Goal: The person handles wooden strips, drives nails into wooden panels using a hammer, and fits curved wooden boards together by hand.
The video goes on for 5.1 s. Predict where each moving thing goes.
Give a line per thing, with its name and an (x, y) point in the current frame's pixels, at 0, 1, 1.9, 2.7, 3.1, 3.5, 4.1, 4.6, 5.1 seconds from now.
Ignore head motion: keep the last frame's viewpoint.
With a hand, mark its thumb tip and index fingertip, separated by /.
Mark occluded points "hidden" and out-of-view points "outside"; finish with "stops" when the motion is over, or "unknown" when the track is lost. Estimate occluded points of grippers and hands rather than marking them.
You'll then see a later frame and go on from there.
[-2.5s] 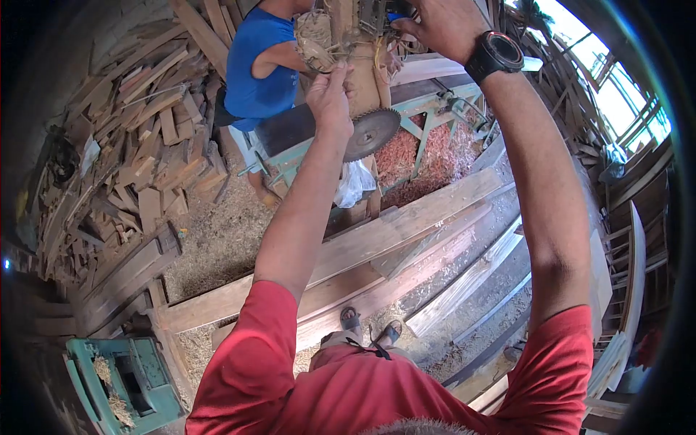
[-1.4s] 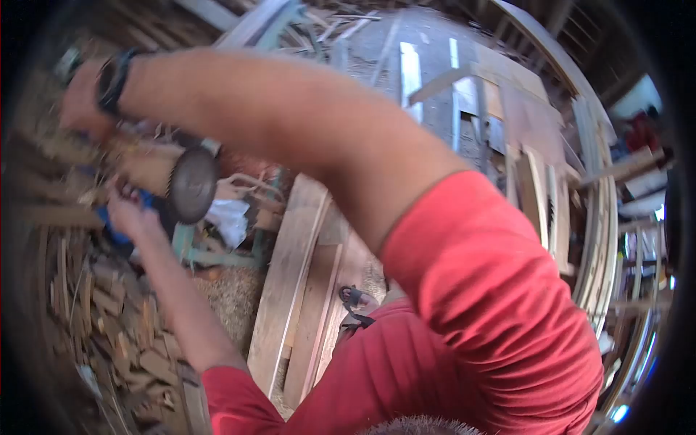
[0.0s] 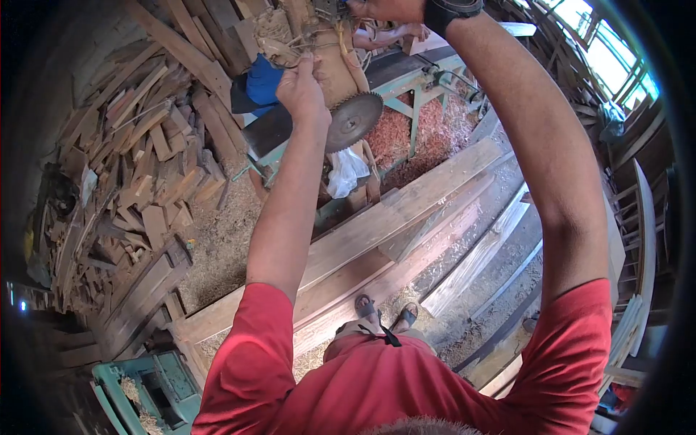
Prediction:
pale wooden board with a dark line along its face: (580, 336) (580, 336) (580, 336) (569, 403) (546, 429) outside outside outside (510, 356)
left hand: (307, 54)/(313, 59) (309, 56)/(311, 62) (291, 47)/(297, 50) (277, 79)/(286, 86) (417, 286)/(418, 286) (488, 418)/(486, 409) (486, 430)/(489, 425) outside/(495, 431) (561, 404)/(552, 391)
right hand: (362, 0)/outside outside (500, 416)/(520, 424) (491, 424)/(494, 431) outside outside outside outside outside

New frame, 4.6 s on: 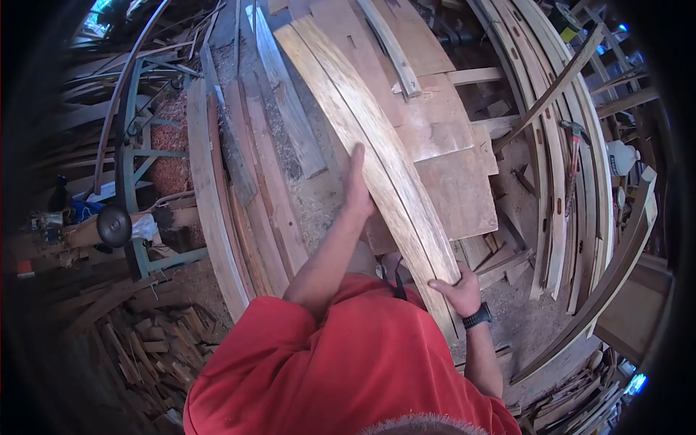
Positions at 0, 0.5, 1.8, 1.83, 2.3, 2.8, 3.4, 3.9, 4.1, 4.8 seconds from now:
pale wooden board with a dark line along its face: (381, 165) (284, 113) (421, 177) (421, 176) (423, 171) (428, 171) (424, 159) (423, 147) (422, 147) (421, 155)
left hand: (351, 145)/(368, 139) (265, 46)/(282, 59) (452, 222)/(448, 210) (453, 216)/(451, 204) (422, 121)/(389, 101) (425, 115)/(395, 97) (420, 100)/(389, 83) (417, 97)/(388, 81) stops
right hand: (429, 284)/(442, 267) (368, 182)/(379, 142) (445, 327)/(460, 306) (444, 326)/(459, 306) (446, 326)/(461, 306) (450, 320)/(465, 298) (447, 306)/(462, 285) (446, 301)/(460, 282) stops

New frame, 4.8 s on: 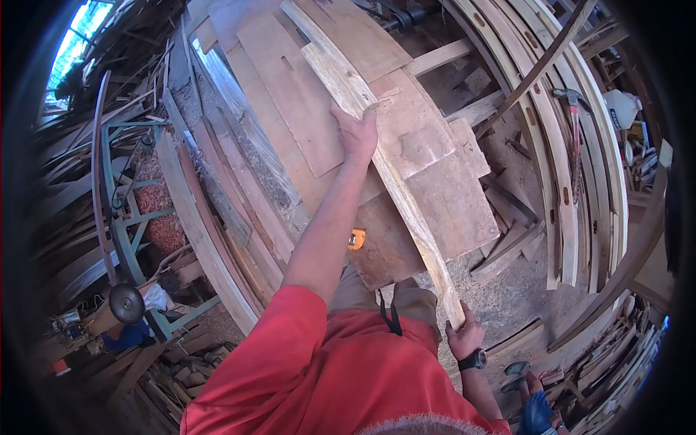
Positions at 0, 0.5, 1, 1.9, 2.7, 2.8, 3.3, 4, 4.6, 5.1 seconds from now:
pale wooden board with a dark line along its face: (393, 182) (396, 186) (398, 204) (367, 197) (411, 211) (411, 209) stops
left hand: (369, 112)/(333, 98) (375, 122)/(337, 105) (374, 166)/(365, 155) (307, 179)/(348, 166) (382, 219)/(397, 229) (382, 217)/(397, 227) (384, 208)/(396, 221) (382, 202)/(397, 218) (380, 199)/(394, 215) (381, 206)/(396, 219)
right hand: (449, 328)/(464, 301) (454, 335)/(466, 308) (453, 341)/(469, 312) (434, 322)/(450, 316) (437, 323)/(448, 311) (436, 323)/(449, 311) (440, 324)/(449, 311) stops

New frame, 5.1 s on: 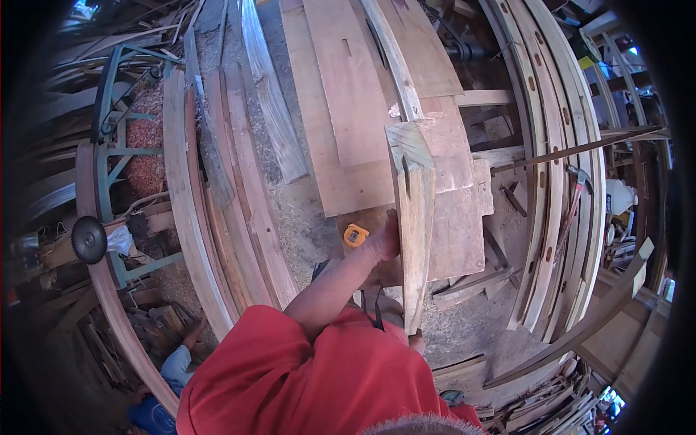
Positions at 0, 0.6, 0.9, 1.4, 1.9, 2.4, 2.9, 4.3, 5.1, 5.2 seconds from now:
pale wooden board with a dark line along its face: (414, 220) (426, 220) (424, 219) (399, 217) (402, 217) (422, 217) (424, 218) (416, 187) (412, 169) (412, 168)
left hand: (408, 216)/(415, 232) (406, 205)/(426, 226) (395, 201)/(429, 212) (387, 181)/(391, 177) (392, 176)/(386, 166) (426, 159)/(400, 136) (427, 152)/(393, 128) (414, 103)/(387, 97) (408, 88)/(384, 85) (408, 86)/(383, 84)
right hand: (408, 334)/(415, 326) (409, 333)/(415, 328) (410, 333)/(417, 329) (428, 337)/(432, 336) (429, 329)/(424, 338) (433, 324)/(416, 334) (425, 359)/(440, 327) (423, 329)/(434, 301) (423, 317)/(434, 287) (423, 316)/(434, 285)

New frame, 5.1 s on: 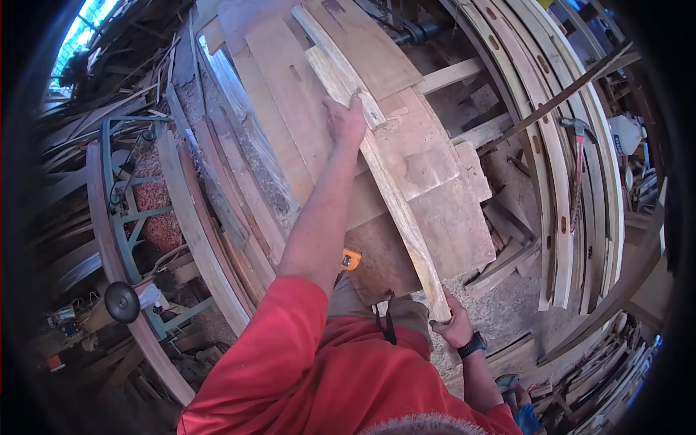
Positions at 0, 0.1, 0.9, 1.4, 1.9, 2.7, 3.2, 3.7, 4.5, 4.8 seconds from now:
pale wooden board with a dark line along its face: (383, 178) (382, 177) (378, 167) (372, 154) (368, 145) (365, 141) (343, 102) (334, 81) (330, 79) (329, 73)
left hand: (356, 96)/(334, 102) (356, 95)/(333, 100) (350, 85)/(326, 89) (346, 80)/(320, 83) (340, 72)/(314, 75) (334, 61)/(312, 67) (331, 57)/(306, 62) (327, 53)/(304, 58) (322, 45)/(300, 52) (320, 42)/(302, 51)
right hand: (434, 323)/(440, 290) (433, 322)/(440, 288) (431, 313)/(437, 279) (428, 305)/(437, 273) (424, 296)/(437, 264) (422, 287)/(435, 253) (370, 185)/(399, 141) (358, 145)/(372, 117) (362, 129)/(366, 110) (354, 125)/(361, 106)

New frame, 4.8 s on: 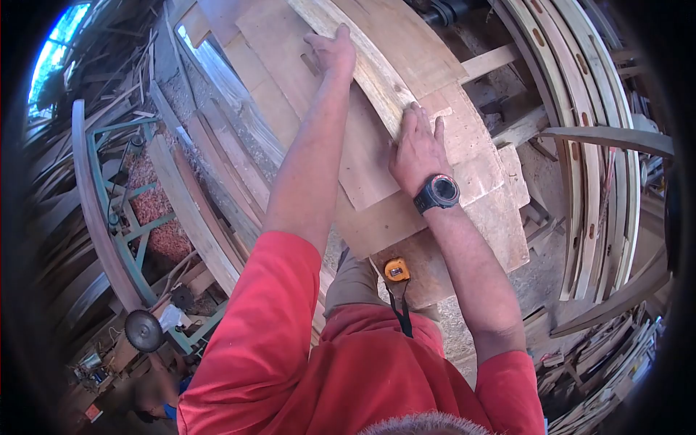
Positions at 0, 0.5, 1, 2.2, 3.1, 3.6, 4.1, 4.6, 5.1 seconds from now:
pale wooden board with a dark line along its face: (363, 67) (355, 54) (359, 62) (365, 74) (361, 61) (393, 121) (384, 100) (384, 99) (378, 85)
left hand: (346, 26)/(319, 37) (341, 90)/(353, 79) (424, 189)/(416, 164) (435, 161)/(426, 151) (419, 116)/(385, 99) (407, 110)/(372, 93) (404, 107)/(374, 92) (400, 102)/(362, 84) (388, 80)/(353, 69)
right hand: (403, 138)/(410, 113) (401, 133)/(406, 110) (393, 121)/(400, 98) (377, 96)/(381, 74) (350, 69)/(362, 49) (461, 292)/(481, 262) (451, 259)/(469, 223) (452, 251)/(468, 214) (444, 232)/(460, 194)

